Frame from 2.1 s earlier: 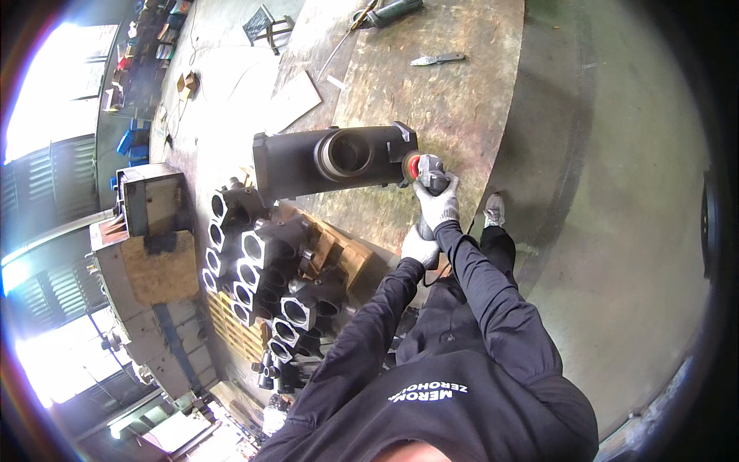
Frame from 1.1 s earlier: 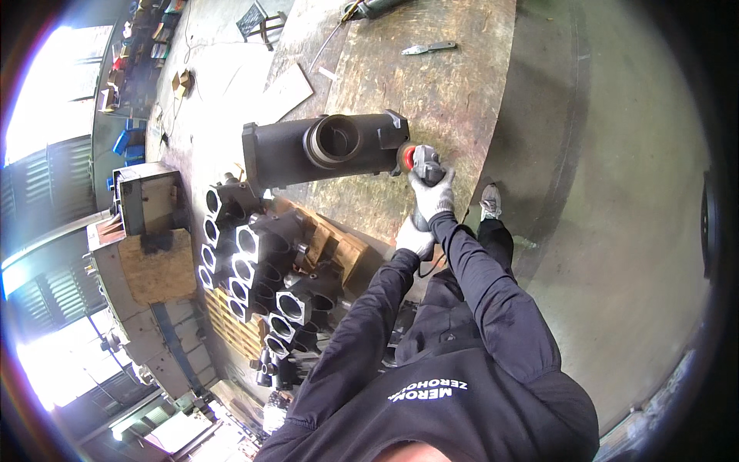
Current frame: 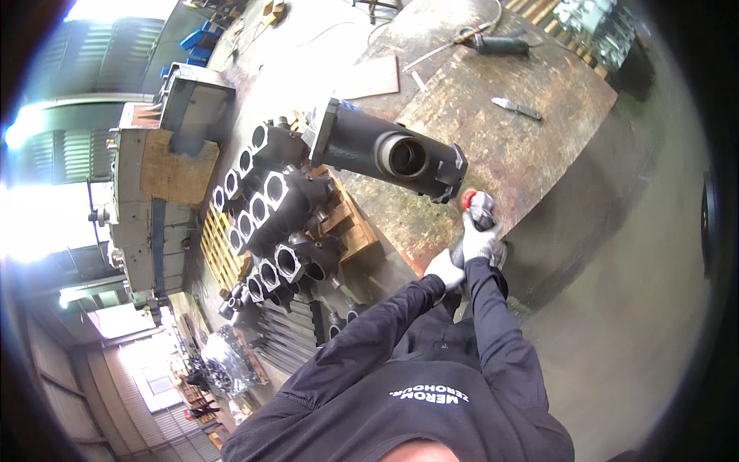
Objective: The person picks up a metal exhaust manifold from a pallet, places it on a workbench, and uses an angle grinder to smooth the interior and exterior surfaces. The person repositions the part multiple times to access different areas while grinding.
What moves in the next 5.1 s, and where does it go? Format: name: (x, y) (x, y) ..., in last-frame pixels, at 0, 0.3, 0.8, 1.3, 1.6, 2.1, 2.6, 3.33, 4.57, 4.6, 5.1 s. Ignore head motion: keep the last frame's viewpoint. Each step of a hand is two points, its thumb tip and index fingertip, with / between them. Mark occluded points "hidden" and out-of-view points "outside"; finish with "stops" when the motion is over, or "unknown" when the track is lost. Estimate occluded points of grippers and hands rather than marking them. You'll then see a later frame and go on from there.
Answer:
angle grinder with red wire cup brush: (479, 222) (476, 201) (352, 179) (355, 162) (355, 140) (350, 157) (346, 176) (345, 184) (350, 167) (352, 173) (403, 212)
left hand: (468, 269)/(454, 257) (463, 264)/(445, 242) (370, 232)/(363, 222) (374, 212)/(365, 202) (373, 197)/(366, 189) (374, 206)/(365, 199) (368, 227)/(359, 213) (367, 233)/(363, 220) (372, 222)/(367, 211) (374, 226)/(369, 214) (410, 272)/(400, 254)
right hand: (465, 216)/(495, 218) (444, 196)/(491, 186) (324, 186)/(362, 161) (328, 166)/(366, 144) (331, 148)/(369, 128) (325, 162)/(364, 138) (322, 181)/(358, 156) (320, 193)/(354, 165) (325, 176)/(362, 151) (328, 182)/(365, 157) (374, 218)/(413, 194)

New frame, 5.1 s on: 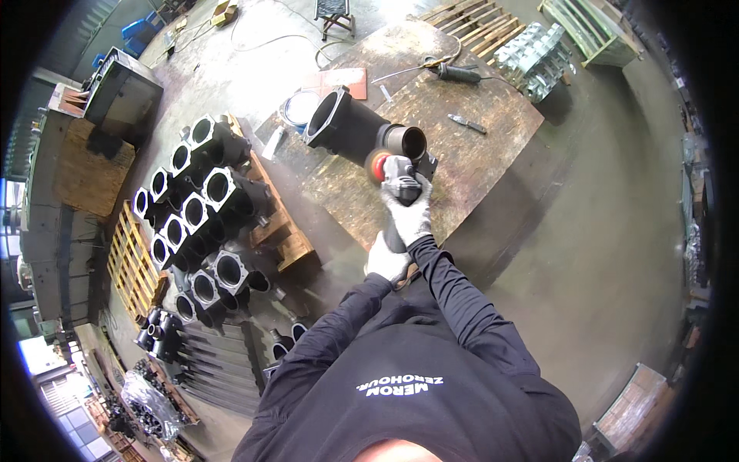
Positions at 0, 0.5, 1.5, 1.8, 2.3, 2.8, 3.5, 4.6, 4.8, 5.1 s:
angle grinder with red wire cup brush: (403, 192) (409, 179) (411, 182) (425, 177) (417, 184) (410, 162) (429, 177) (411, 208) (399, 198) (389, 186)
left hand: (407, 249)/(392, 235) (422, 229)/(406, 218) (417, 229)/(401, 217) (414, 230)/(405, 219) (416, 235)/(401, 223) (421, 214)/(403, 202) (426, 227)/(408, 217) (412, 255)/(396, 242) (400, 246)/(384, 234) (386, 238)/(373, 225)
right hand: (382, 194)/(415, 174) (399, 180)/(425, 164) (401, 180)/(429, 168) (413, 174)/(437, 168) (406, 180)/(432, 173) (399, 162)/(427, 150) (417, 171)/(441, 166) (395, 206)/(423, 195) (382, 194)/(412, 185) (372, 182)/(404, 172)

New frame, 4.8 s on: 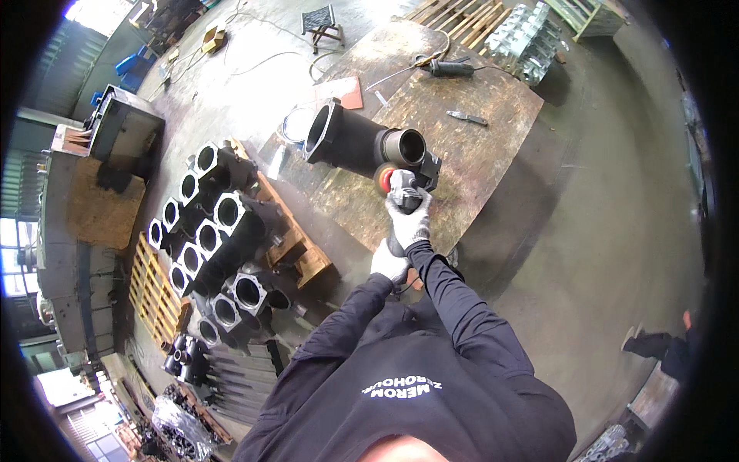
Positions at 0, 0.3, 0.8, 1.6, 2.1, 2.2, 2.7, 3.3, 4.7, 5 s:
angle grinder with red wire cup brush: (405, 203) (393, 193) (390, 187) (399, 178) (403, 170) (393, 171) (391, 169) (391, 196) (384, 186) (397, 191)
left hand: (412, 252)/(395, 241) (397, 245)/(383, 234) (393, 240)/(380, 230) (401, 232)/(380, 222) (395, 226)/(376, 215) (391, 225)/(372, 214) (390, 221)/(370, 210) (386, 246)/(370, 233) (382, 240)/(368, 226) (393, 244)/(375, 232)
right hand: (387, 202)/(417, 189) (375, 191)/(406, 177) (373, 184)/(403, 172) (377, 176)/(409, 164) (379, 166)/(412, 160) (373, 164)/(406, 158) (371, 163)/(404, 158) (371, 189)/(403, 183) (366, 181)/(398, 174) (375, 187)/(407, 176)

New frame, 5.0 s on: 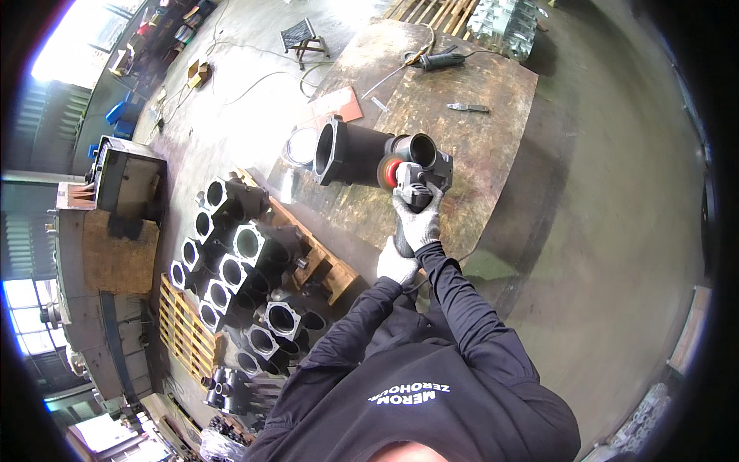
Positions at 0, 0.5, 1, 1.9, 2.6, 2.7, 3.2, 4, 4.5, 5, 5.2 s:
angle grinder with red wire cup brush: (415, 198) (417, 199) (412, 201) (421, 203) (425, 205) (423, 205) (431, 207) (432, 207) (416, 206) (423, 206) (422, 206)
left hand: (420, 251)/(400, 241) (429, 252)/(409, 243) (424, 252)/(406, 244) (432, 257)/(417, 248) (437, 254)/(419, 249) (436, 254)/(418, 249) (443, 257)/(425, 250) (442, 260)/(427, 253) (427, 257)/(417, 248) stops
right hand: (393, 198)/(422, 181) (400, 203)/(426, 183) (394, 203)/(420, 184) (405, 207)/(430, 186) (406, 209)/(431, 189) (405, 210)/(429, 190) (415, 209)/(438, 192) (417, 212)/(442, 192) (404, 211)/(429, 191) (411, 211)/(434, 193) (411, 208)/(434, 190)

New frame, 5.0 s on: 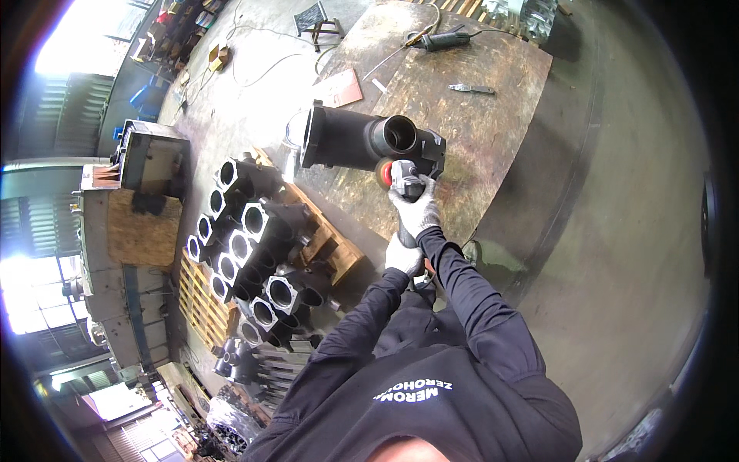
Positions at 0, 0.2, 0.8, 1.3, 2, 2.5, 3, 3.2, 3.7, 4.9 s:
angle grinder with red wire cup brush: (409, 191) (408, 191) (429, 190) (412, 191) (414, 186) (418, 178) (424, 170) (434, 174) (426, 180) (417, 184)
left hand: (418, 242)/(409, 233) (419, 241)/(410, 233) (429, 243)/(416, 234) (416, 242)/(404, 231) (420, 235)/(406, 228) (424, 225)/(417, 220) (429, 217)/(422, 213) (432, 222)/(421, 213) (424, 230)/(412, 221) (413, 237)/(403, 232)
right hand: (392, 195)/(421, 177) (392, 192)/(420, 175) (410, 189)/(438, 179) (396, 191)/(427, 180) (398, 184)/(427, 176) (403, 179)/(432, 172) (409, 169)/(438, 162) (417, 168)/(446, 163) (409, 178)/(439, 174) (400, 181)/(432, 178)

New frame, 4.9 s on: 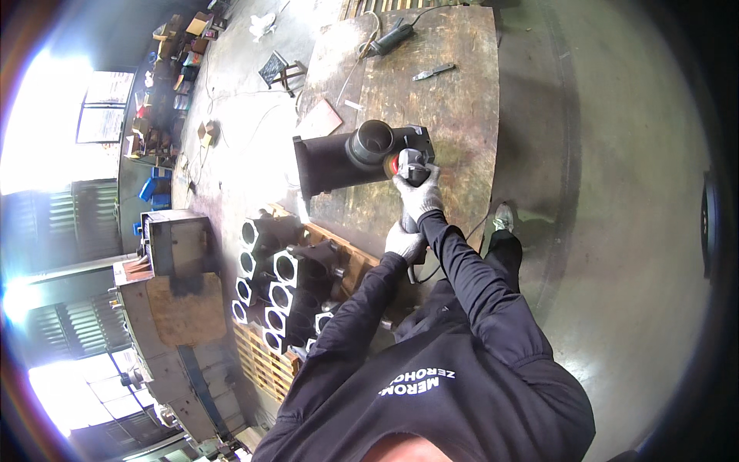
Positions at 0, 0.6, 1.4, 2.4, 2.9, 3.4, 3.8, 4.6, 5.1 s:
angle grinder with red wire cup brush: (413, 178) (423, 163) (426, 147) (411, 152) (408, 147) (406, 140) (407, 145) (402, 140) (403, 137)
left hand: (428, 229)/(418, 228) (444, 209)/(431, 209) (448, 194)/(435, 195) (448, 187)/(435, 186) (446, 181)/(434, 178) (449, 169)/(434, 168) (452, 170)/(440, 171) (446, 164)/(433, 165) (453, 161)/(435, 160)
right hand: (395, 181)/(425, 167) (407, 164)/(434, 150) (406, 149)/(432, 135) (401, 152)/(417, 131) (400, 147)/(416, 127) (397, 142)/(410, 119) (399, 143)/(408, 123) (394, 137)/(402, 117) (396, 138)/(402, 115)

